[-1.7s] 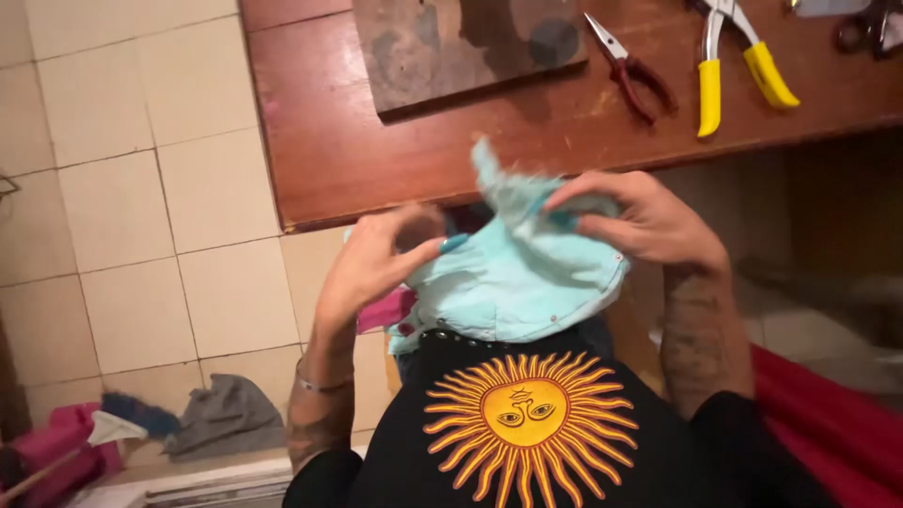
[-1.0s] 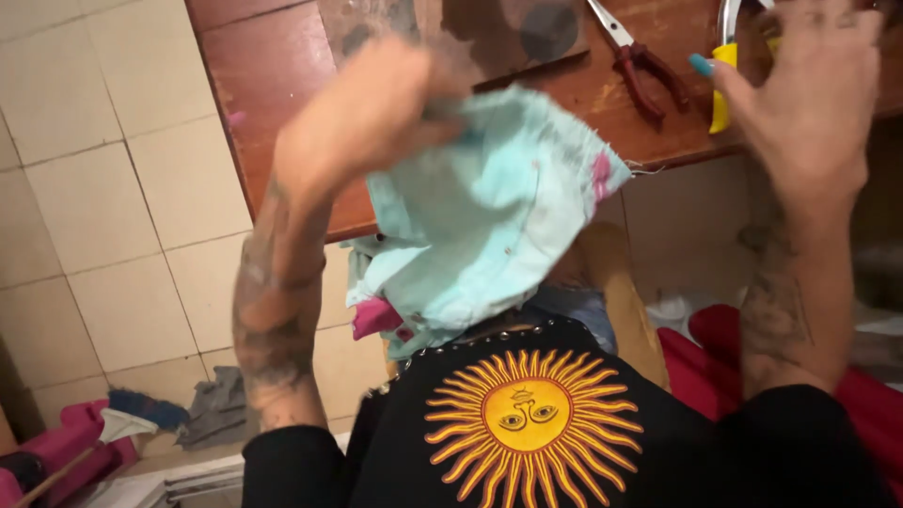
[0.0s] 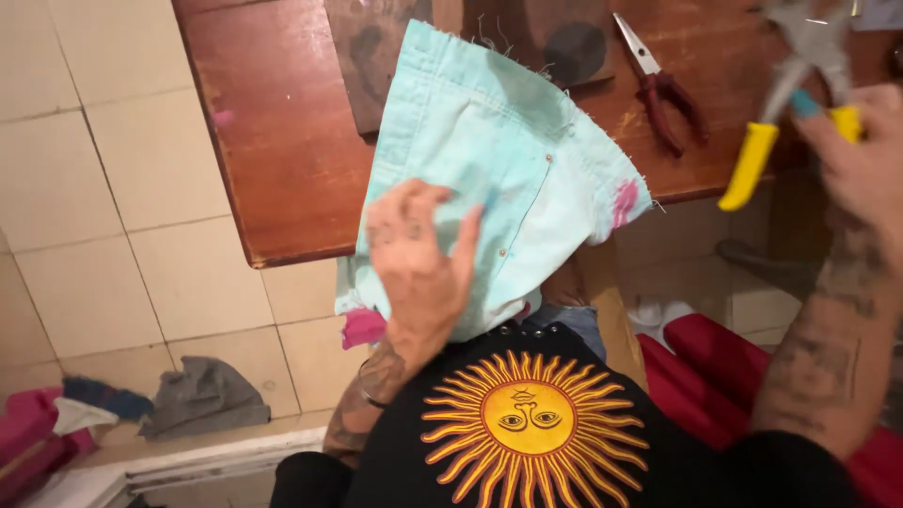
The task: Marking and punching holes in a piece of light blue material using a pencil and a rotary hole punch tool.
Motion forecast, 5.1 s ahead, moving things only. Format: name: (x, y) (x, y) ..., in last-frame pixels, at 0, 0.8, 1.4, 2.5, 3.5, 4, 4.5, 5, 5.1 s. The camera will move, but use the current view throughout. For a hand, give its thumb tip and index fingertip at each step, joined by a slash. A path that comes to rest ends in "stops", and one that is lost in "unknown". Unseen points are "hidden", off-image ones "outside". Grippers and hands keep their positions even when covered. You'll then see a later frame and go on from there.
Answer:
light blue denim garment: (487, 183) (480, 164) (480, 163) (473, 180) (465, 197) (458, 199) (473, 214) (489, 219) (497, 231)
yellow-handled rotary hole punch: (801, 78) (606, 232) (615, 243) (590, 221) (586, 235) (583, 236) (600, 236) (606, 247) (607, 255)
left hand: (479, 205)/(448, 199) (502, 180)/(503, 160) (499, 179)/(508, 186) (525, 191)/(524, 192) (531, 198)/(535, 179) (532, 216)/(530, 196) (570, 272)/(562, 246) (492, 238)/(477, 204) (484, 195)/(413, 118)
right hand: (805, 112)/(825, 125) (611, 307)/(634, 255) (611, 300)/(635, 257) (619, 272)/(609, 257) (599, 285)/(602, 267) (597, 288)/(598, 266) (625, 280)/(623, 263) (614, 288)/(629, 282) (613, 295)/(628, 286)

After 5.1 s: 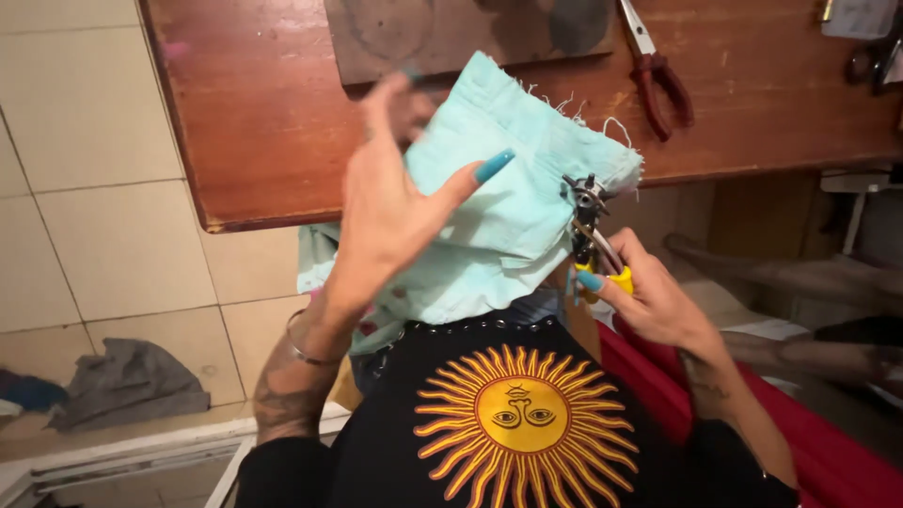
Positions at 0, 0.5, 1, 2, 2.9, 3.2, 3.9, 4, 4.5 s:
light blue denim garment: (494, 205) (517, 229) (516, 239) (516, 223) (501, 264) (503, 272) (506, 260) stops
yellow-handled rotary hole punch: (591, 237) (581, 241) (584, 246) (595, 260) (670, 207) (658, 216) (629, 259) (636, 259) (642, 266)
left hand: (487, 164)/(408, 75) (569, 199)/(552, 188) (520, 208)/(507, 215) (534, 197)/(532, 160) (533, 224)/(561, 212) (578, 224)/(594, 203) (569, 245)/(570, 205) (550, 259)/(563, 214) (546, 268)/(540, 245)
right hand: (591, 278)/(605, 269) (579, 284)/(595, 271) (587, 291)/(601, 275) (620, 303)/(635, 272) (731, 219)/(730, 198) (729, 260)/(706, 218) (649, 286)/(643, 280) (636, 299)/(621, 289) (649, 307)/(653, 307)

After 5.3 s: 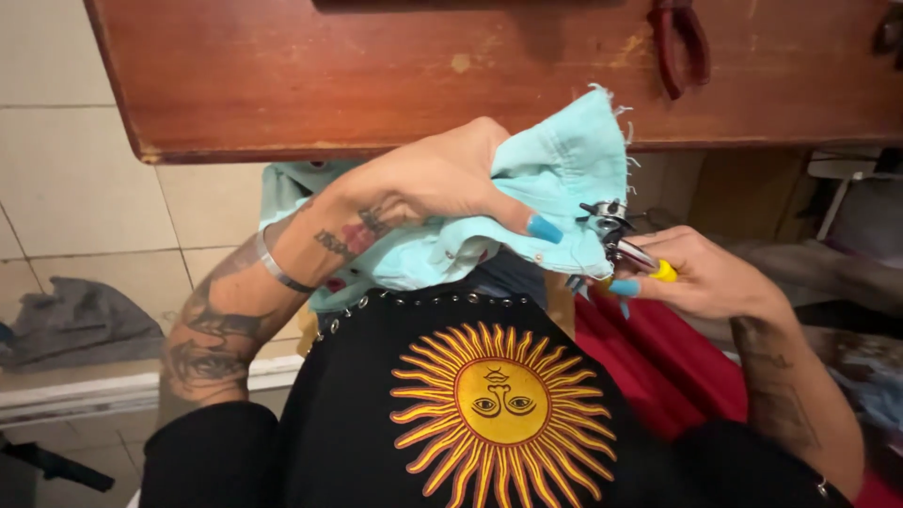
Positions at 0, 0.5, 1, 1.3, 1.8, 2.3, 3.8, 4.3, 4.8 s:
light blue denim garment: (511, 212) (494, 230) (496, 232) (498, 231) (494, 230) (515, 199) (513, 196) stops
yellow-handled rotary hole punch: (621, 247) (613, 246) (613, 250) (615, 249) (610, 247) (589, 240) (607, 212) (617, 223) (607, 225)
left hand: (550, 237)/(542, 228) (537, 233)/(487, 186) (536, 241)/(532, 226) (536, 239)/(535, 226) (528, 239)/(526, 223) (564, 255)/(553, 167) (535, 249)/(542, 135) (525, 227)/(528, 196) (534, 226)/(532, 176)
right hand: (621, 286)/(631, 286) (627, 284)/(633, 271) (620, 290)/(630, 282) (620, 291)/(636, 282) (615, 291)/(639, 275) (579, 288)/(620, 227) (646, 238)/(628, 219) (629, 272)/(619, 262) (631, 270)/(609, 241)

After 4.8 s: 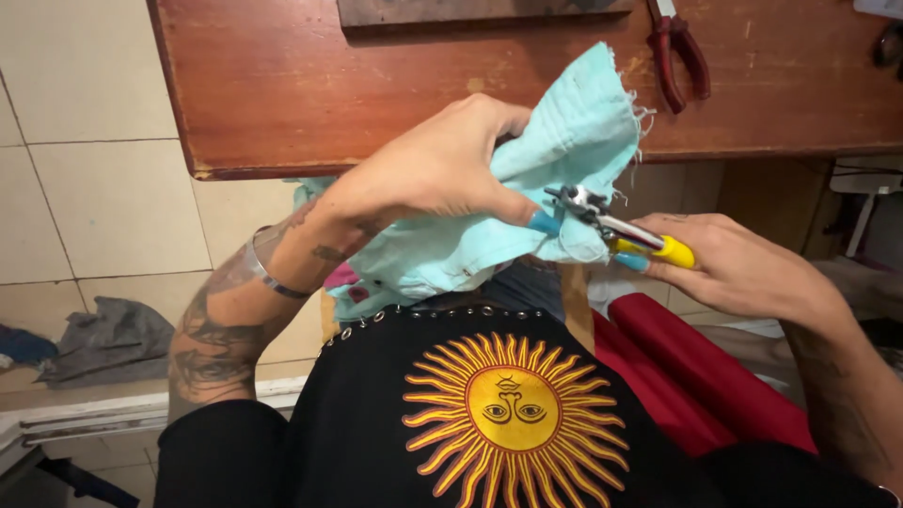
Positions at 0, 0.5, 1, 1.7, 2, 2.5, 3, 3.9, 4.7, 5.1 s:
light blue denim garment: (515, 190) (503, 192) (500, 152) (509, 92) (503, 75) (488, 64) (474, 82) (484, 105) (477, 112) (471, 117)
yellow-handled rotary hole punch: (615, 229) (617, 233) (690, 208) (576, 219) (586, 202) (578, 186) (588, 180) (566, 218) (579, 217) (574, 209)
left hand: (541, 219)/(539, 177) (514, 232)/(517, 196) (493, 104)/(511, 100) (471, 121)/(432, 64) (537, 126)/(523, 101) (523, 131)/(519, 123) (527, 155)/(530, 143) (536, 165)/(535, 152) (518, 175)/(531, 166) (515, 195)/(529, 188)
right hand: (640, 270)/(618, 243) (627, 277)/(628, 268) (693, 269)/(696, 275) (576, 266)/(555, 243) (595, 254)/(576, 245) (590, 245)/(578, 250) (606, 243)/(610, 250) (566, 276)/(571, 292) (584, 275)/(599, 291) (572, 261)/(588, 280)

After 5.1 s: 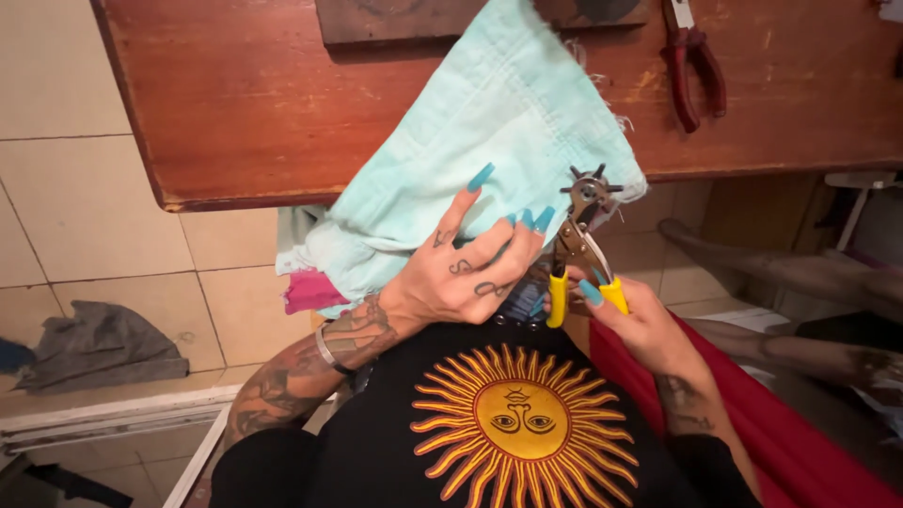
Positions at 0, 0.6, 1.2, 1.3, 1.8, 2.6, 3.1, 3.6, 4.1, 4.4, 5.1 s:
yellow-handled rotary hole punch: (580, 240) (572, 238) (569, 240) (571, 240) (560, 238) (580, 244) (576, 241) (574, 241) (574, 241) stops
left hand: (525, 252)/(539, 239) (532, 245)/(536, 232) (537, 236)/(538, 230) (539, 234)/(541, 229) (532, 250)/(537, 230) (535, 246)/(542, 231) (530, 245)/(542, 231) (533, 237)/(543, 234) (534, 241)/(540, 238) (524, 242)/(530, 231) (520, 252)/(528, 246)
right hand: (579, 296)/(594, 314) (571, 298)/(553, 281) (569, 300)/(554, 277) (555, 300)/(544, 273) (523, 315)/(532, 303) (549, 288)/(543, 296) (559, 299)/(550, 298) (557, 294)/(561, 300) (541, 298)/(551, 288) (529, 297)/(538, 291) (565, 300)/(571, 293)

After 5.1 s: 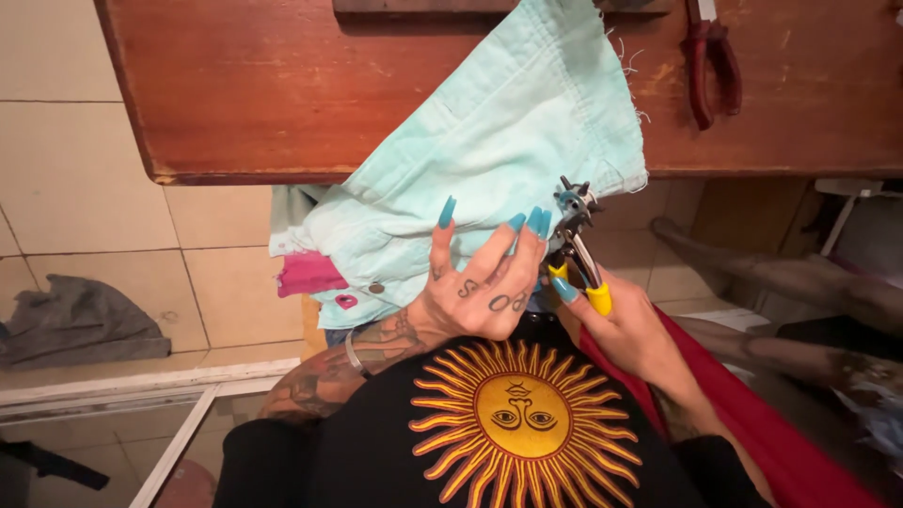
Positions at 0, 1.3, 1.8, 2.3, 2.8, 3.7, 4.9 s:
light blue denim garment: (483, 162) (502, 161) (492, 162) (485, 159) (516, 165) (519, 146) (557, 90)
yellow-handled rotary hole punch: (574, 243) (578, 246) (564, 256) (584, 244) (585, 238) (638, 190) (655, 178)
left hand: (535, 247)/(541, 241) (531, 252)/(507, 209) (529, 253)/(508, 208) (497, 228)/(489, 215) (513, 40)/(535, 30) (467, 182)/(523, 94) (509, 191)/(565, 115)
right hand: (568, 296)/(573, 290) (546, 302)/(539, 296) (541, 300)/(564, 323) (550, 299)/(540, 287) (565, 285)/(544, 283) (621, 243)/(588, 245) (657, 234)/(637, 242)

